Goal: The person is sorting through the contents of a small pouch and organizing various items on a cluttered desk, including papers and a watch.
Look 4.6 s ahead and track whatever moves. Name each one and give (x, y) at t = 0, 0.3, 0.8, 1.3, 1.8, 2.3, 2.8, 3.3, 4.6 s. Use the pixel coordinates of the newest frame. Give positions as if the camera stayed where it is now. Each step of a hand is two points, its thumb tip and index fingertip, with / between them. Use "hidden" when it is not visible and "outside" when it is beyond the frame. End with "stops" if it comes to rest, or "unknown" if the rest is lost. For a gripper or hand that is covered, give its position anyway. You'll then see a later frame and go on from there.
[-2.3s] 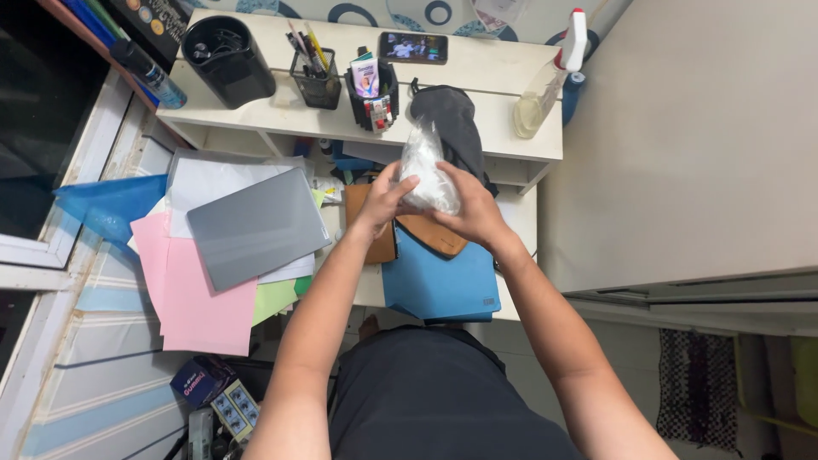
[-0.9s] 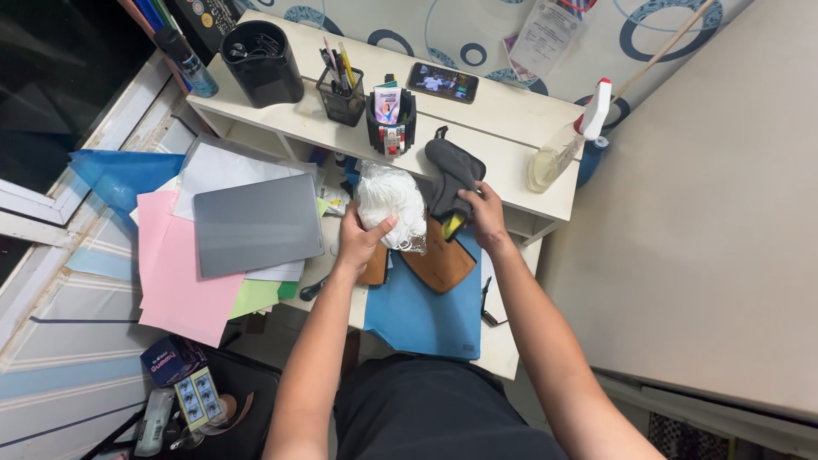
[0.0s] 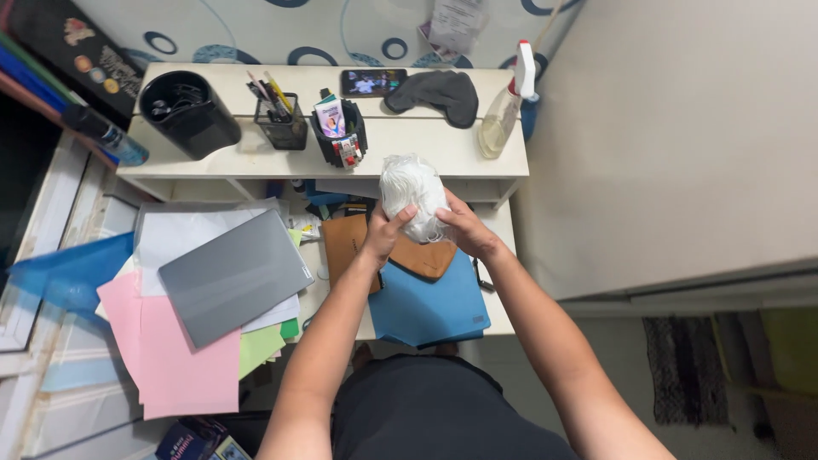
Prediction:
white bundle in clear plastic bag: (413, 195) (427, 201) (397, 200) (423, 212) (461, 211) (466, 200) (448, 190) (451, 187) (454, 184)
tan zippered pouch: (423, 257) (423, 257) (423, 257) (423, 257) (423, 257) (423, 257) (423, 257) (423, 257) (439, 233)
left hand: (423, 201)/(408, 185) (429, 212)/(410, 187) (416, 212)/(393, 201) (431, 220)/(401, 196) (444, 227)/(461, 194) (451, 194)/(453, 192) (446, 209)/(444, 191) (442, 186)/(444, 195) (398, 233)/(396, 219)
right hand: (431, 208)/(423, 179) (412, 232)/(427, 200) (393, 264)/(403, 230) (433, 232)/(452, 220) (468, 222)/(481, 211) (465, 201)/(477, 198) (450, 184)/(465, 190) (459, 177)/(462, 183) (474, 238)/(476, 232)

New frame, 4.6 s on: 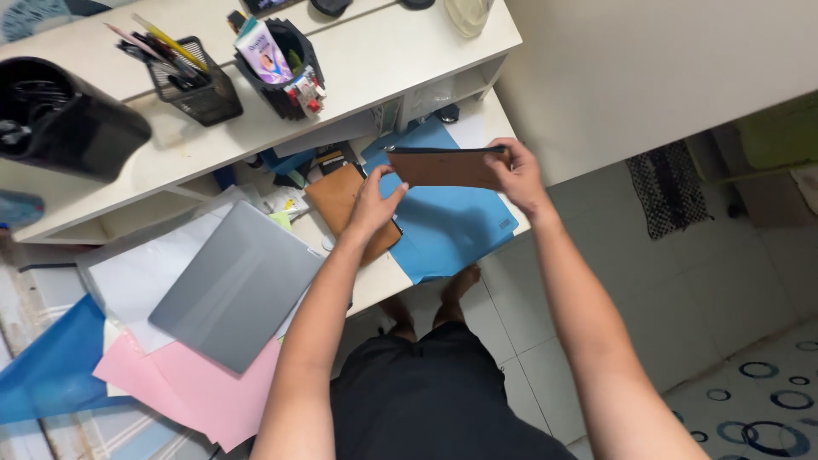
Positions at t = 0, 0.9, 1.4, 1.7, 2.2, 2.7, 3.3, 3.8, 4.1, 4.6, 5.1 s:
tan zippered pouch: (447, 167) (362, 265) (392, 273) (418, 252) (412, 212) (434, 217) (386, 178) (324, 259) (289, 284) (201, 303) (191, 274)
left hand: (405, 186)/(392, 169) (312, 218)/(316, 217) (326, 226)/(330, 228) (357, 203)/(358, 207) (330, 167)/(336, 168) (367, 167)/(375, 169) (429, 168)/(342, 169) (319, 236)/(257, 281) (328, 261)/(278, 293) (254, 273)/(195, 315) (219, 275)/(176, 282)
right hand: (488, 157)/(489, 149) (325, 211)/(317, 202) (363, 219)/(357, 223) (405, 201)/(396, 204) (488, 199)/(483, 202) (450, 212)/(432, 192) (437, 207)/(420, 196) (401, 259)/(415, 255) (362, 276)/(347, 273) (307, 291)/(284, 286) (278, 314)/(258, 282)

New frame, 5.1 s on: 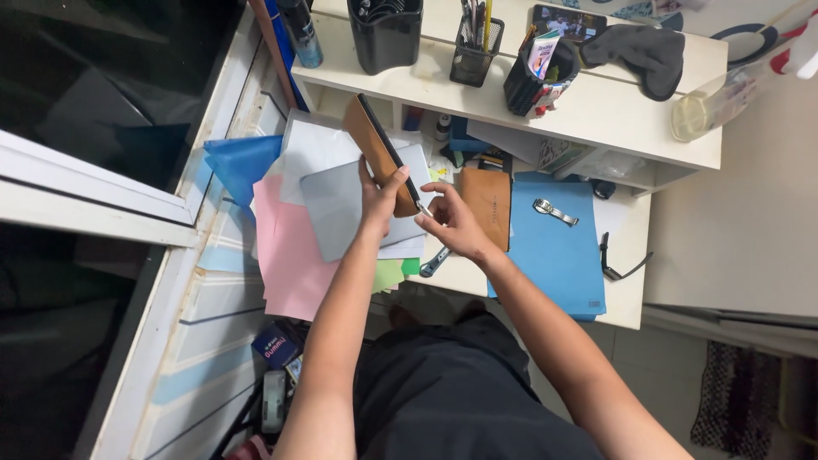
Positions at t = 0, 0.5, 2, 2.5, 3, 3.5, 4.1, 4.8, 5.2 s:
tan zippered pouch: (381, 153) (402, 123) (635, 83) (629, 92) stops
silver metal wristwatch: (552, 211) (552, 211) (552, 211) (544, 204) (529, 211) (547, 208) (552, 202) (593, 198) (602, 204)
left hand: (410, 162)/(362, 153) (398, 156)/(365, 150) (599, 116)/(565, 95) (581, 145)/(574, 111) (516, 201)/(520, 183) (572, 215)/(562, 214) (574, 205)/(581, 222) (612, 206)/(605, 224) (621, 221)/(613, 233)
right hand: (420, 218)/(424, 187) (433, 173)/(433, 165) (619, 133)/(603, 146) (556, 206)/(556, 198) (530, 219)/(533, 218) (549, 225)/(559, 223) (607, 219)/(603, 208) (628, 177)/(636, 171) (629, 189)/(628, 184)

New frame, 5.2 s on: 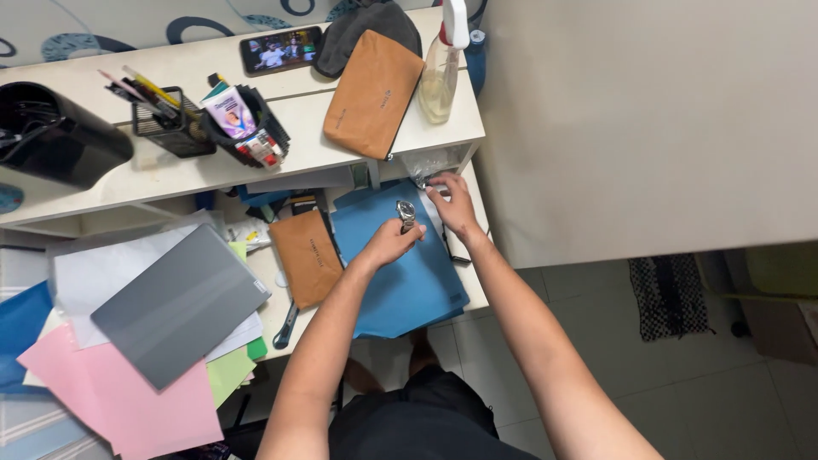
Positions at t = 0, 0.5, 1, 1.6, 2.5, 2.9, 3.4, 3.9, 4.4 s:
silver metal wristwatch: (406, 213) (401, 215) (386, 209) (382, 190) (386, 208) (403, 212) (392, 224) (382, 220) (391, 207)
left hand: (423, 228)/(422, 241) (400, 247)/(405, 258) (381, 240)/(395, 247) (395, 226)/(405, 224) (363, 194)/(362, 188) (388, 230)/(387, 202) (374, 230)/(375, 210) (368, 210)/(372, 202) (385, 207)/(389, 186)
right hand: (428, 187)/(430, 179) (386, 221)/(391, 201) (409, 178)/(383, 182) (411, 152)/(377, 171) (384, 230)/(383, 197) (380, 219)/(388, 211) (379, 246)/(383, 218) (392, 232)/(393, 244) (397, 227)/(405, 222)

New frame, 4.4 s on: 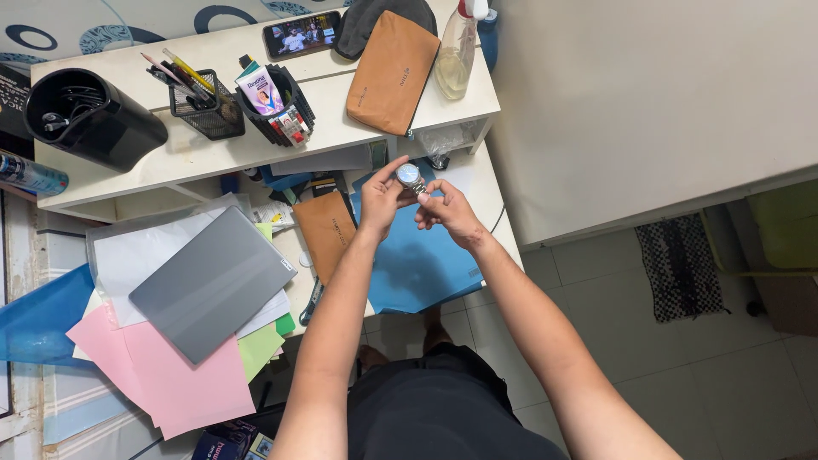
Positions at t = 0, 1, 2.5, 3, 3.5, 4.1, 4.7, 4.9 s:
silver metal wristwatch: (410, 176) (410, 160) (402, 158) (397, 152) hidden hidden hidden hidden
black smartwatch: (498, 220) (498, 220) (498, 220) (498, 220) (498, 220) (498, 220) (498, 220) (477, 235)
left hand: (405, 177)/(408, 157) (419, 172)/(412, 161) (402, 164)/(398, 162) (405, 176)/(404, 170) (426, 163)/(424, 141) (427, 169)/(422, 149) (435, 202)/(441, 187) (444, 222)/(450, 208)
right hand: (417, 196)/(424, 192) (422, 175)/(418, 179) (401, 161)/(403, 165) (412, 175)/(411, 171) (438, 158)/(446, 131) (432, 161)/(440, 137) (475, 206)/(475, 194) (471, 238)/(469, 236)

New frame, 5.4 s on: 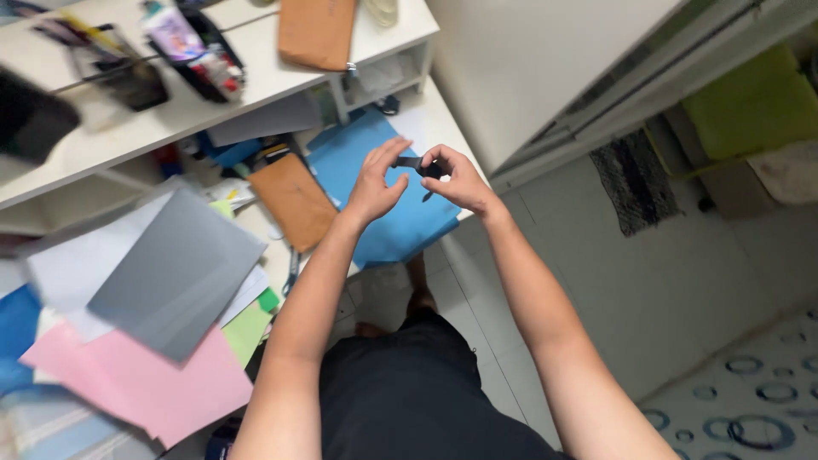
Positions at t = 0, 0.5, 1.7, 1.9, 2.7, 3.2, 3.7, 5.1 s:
black smartwatch: (428, 166) (129, 360) (232, 187) (255, 169) (227, 157) (233, 166) (240, 169) (235, 135)
left hand: (405, 176)/(412, 141) (234, 229)/(232, 216) (272, 170)/(286, 167) (280, 164)/(277, 141) (296, 155)/(283, 158) (314, 168)/(308, 164) (325, 174)/(324, 171) (308, 160)/(267, 152)
right hand: (419, 187)/(419, 164) (290, 244)/(277, 228) (310, 137)/(295, 122) (307, 144)/(299, 127) (296, 152)/(286, 151) (305, 163)/(296, 145) (326, 181)/(313, 155) (305, 151)/(307, 151)

